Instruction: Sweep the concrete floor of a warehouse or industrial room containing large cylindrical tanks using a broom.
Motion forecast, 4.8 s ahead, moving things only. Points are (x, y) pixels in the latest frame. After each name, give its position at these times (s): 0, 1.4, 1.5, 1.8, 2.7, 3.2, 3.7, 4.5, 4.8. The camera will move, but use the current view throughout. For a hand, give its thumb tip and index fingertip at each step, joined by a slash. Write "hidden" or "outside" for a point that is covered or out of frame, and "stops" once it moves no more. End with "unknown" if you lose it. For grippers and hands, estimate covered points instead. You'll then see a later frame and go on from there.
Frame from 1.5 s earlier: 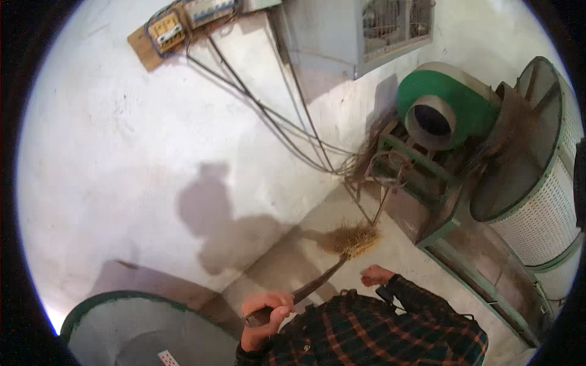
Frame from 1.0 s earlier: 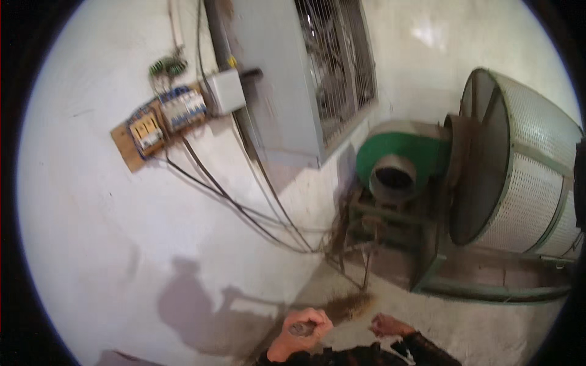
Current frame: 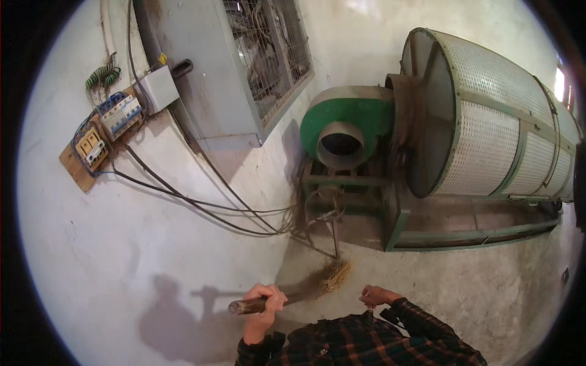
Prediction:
straw broom with wooden handle: (300, 295) (304, 302) (303, 303) (260, 295) (290, 253) (301, 305) (329, 317) (466, 273) (477, 265)
left hand: (276, 294)/(271, 298) (264, 332)/(260, 323) (260, 334)/(257, 324) (201, 341)/(196, 333) (263, 237)/(261, 246) (273, 336)/(265, 336) (328, 334)/(319, 341) (395, 316)/(386, 311) (351, 295)/(344, 293)
right hand: (361, 299)/(366, 296) (308, 312)/(303, 303) (309, 311)/(304, 302) (277, 303)/(270, 296) (297, 266)/(295, 263) (315, 308)/(309, 303) (329, 318)/(326, 314) (448, 281)/(449, 279) (463, 263)/(464, 264)

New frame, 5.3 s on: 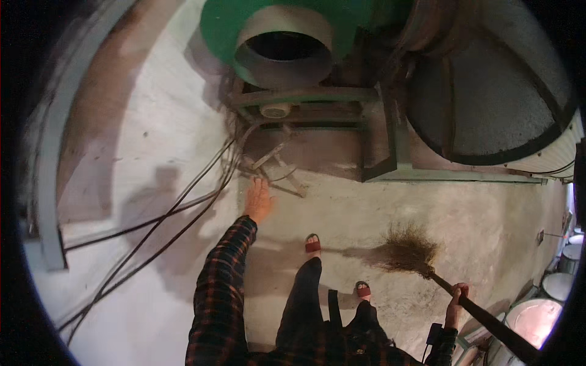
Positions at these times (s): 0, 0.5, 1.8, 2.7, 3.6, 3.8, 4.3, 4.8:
straw broom with wooden handle: (461, 300) (460, 295) (477, 272) (284, 362) (215, 297) (236, 248) (255, 221) (263, 242)
metal tripod stand with ring top: (269, 160) (270, 156) (261, 307) stops
left hand: (274, 197)/(265, 181) (285, 188)/(272, 189) (288, 325)/(281, 325) unknown
right hand: (459, 288)/(458, 289) (454, 281)/(453, 283) (464, 265)/(466, 266) (312, 316)/(305, 311) (240, 258)/(239, 255) (253, 226)/(253, 222) (265, 203)/(268, 200) (267, 216)/(268, 214)

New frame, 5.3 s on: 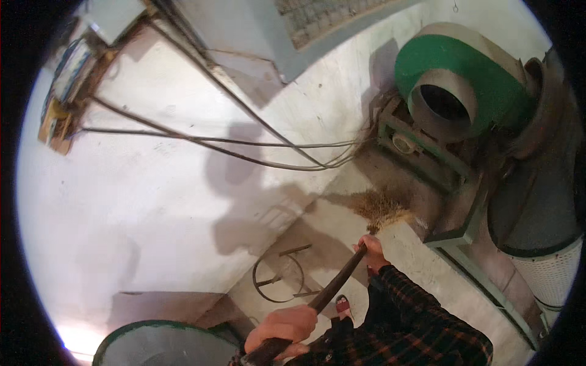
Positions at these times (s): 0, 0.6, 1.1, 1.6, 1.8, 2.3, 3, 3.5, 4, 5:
straw broom with wooden handle: (358, 256) outside outside outside (288, 358) (347, 334) (330, 242) (349, 198) (369, 251) (334, 278)
right hand: (354, 247)/(361, 246) (265, 329)/(271, 329) outside outside (287, 304)/(290, 303) (352, 292)/(352, 288) (337, 209)/(342, 208) (353, 193)/(350, 189) (369, 237)/(370, 235) (339, 259)/(340, 255)

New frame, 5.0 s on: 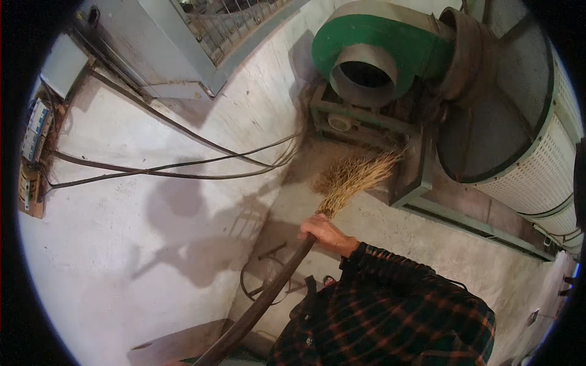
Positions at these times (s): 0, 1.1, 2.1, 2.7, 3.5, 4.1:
straw broom with wooden handle: (305, 247) (287, 209) (310, 205) (318, 200) (306, 211) (272, 233)
left hand: outside (207, 357)/(204, 338) (291, 250)/(284, 249) (309, 233)/(300, 237) (287, 270)/(280, 270) (213, 340)/(214, 327)
right hand: (309, 236)/(308, 231) (290, 216)/(296, 213) (313, 201)/(320, 201) (316, 199)/(322, 199) (308, 212)/(314, 210) (280, 238)/(284, 233)

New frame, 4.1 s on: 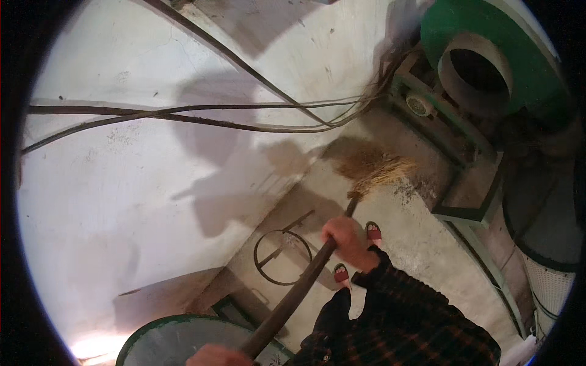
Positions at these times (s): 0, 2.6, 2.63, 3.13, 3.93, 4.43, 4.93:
straw broom with wooden handle: (326, 251) (412, 263) (403, 267) (439, 230) (419, 250) (372, 332) (364, 271)
left hand: outside (368, 356)/(366, 344) outside/(348, 360) (437, 296)/(444, 289) (426, 313)/(420, 310) outside outside
right hand: (324, 236)/(331, 233) (402, 232)/(399, 237) (395, 236)/(394, 239) (425, 208)/(429, 210) (401, 225)/(402, 229) (370, 291)/(374, 293) (351, 232)/(354, 231)

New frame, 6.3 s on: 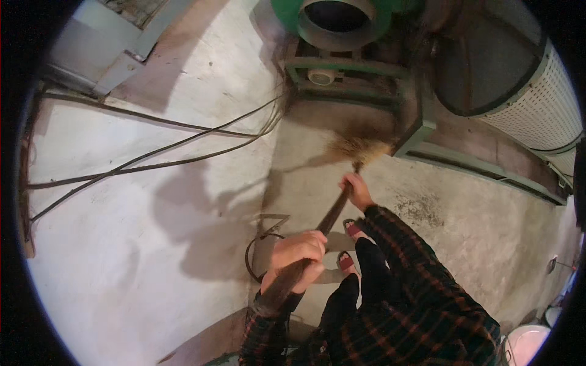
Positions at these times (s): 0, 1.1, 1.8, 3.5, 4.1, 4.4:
straw broom with wooden handle: (342, 199) (335, 237) (452, 254) (456, 265) (461, 264) (474, 228)
metal tripod stand with ring top: (264, 249) (264, 249) (276, 258) (315, 103) (332, 121) (332, 121)
left hand: (325, 272)/(316, 266) (320, 315)/(308, 296) (307, 268)/(296, 263) (339, 111)/(329, 114) (372, 143)/(366, 133) (430, 185)/(429, 167)
right hand: (342, 187)/(344, 188) (344, 211)/(349, 211) (437, 244)/(442, 244) (453, 254)/(455, 258) (455, 245)/(456, 250) (459, 216)/(460, 221)

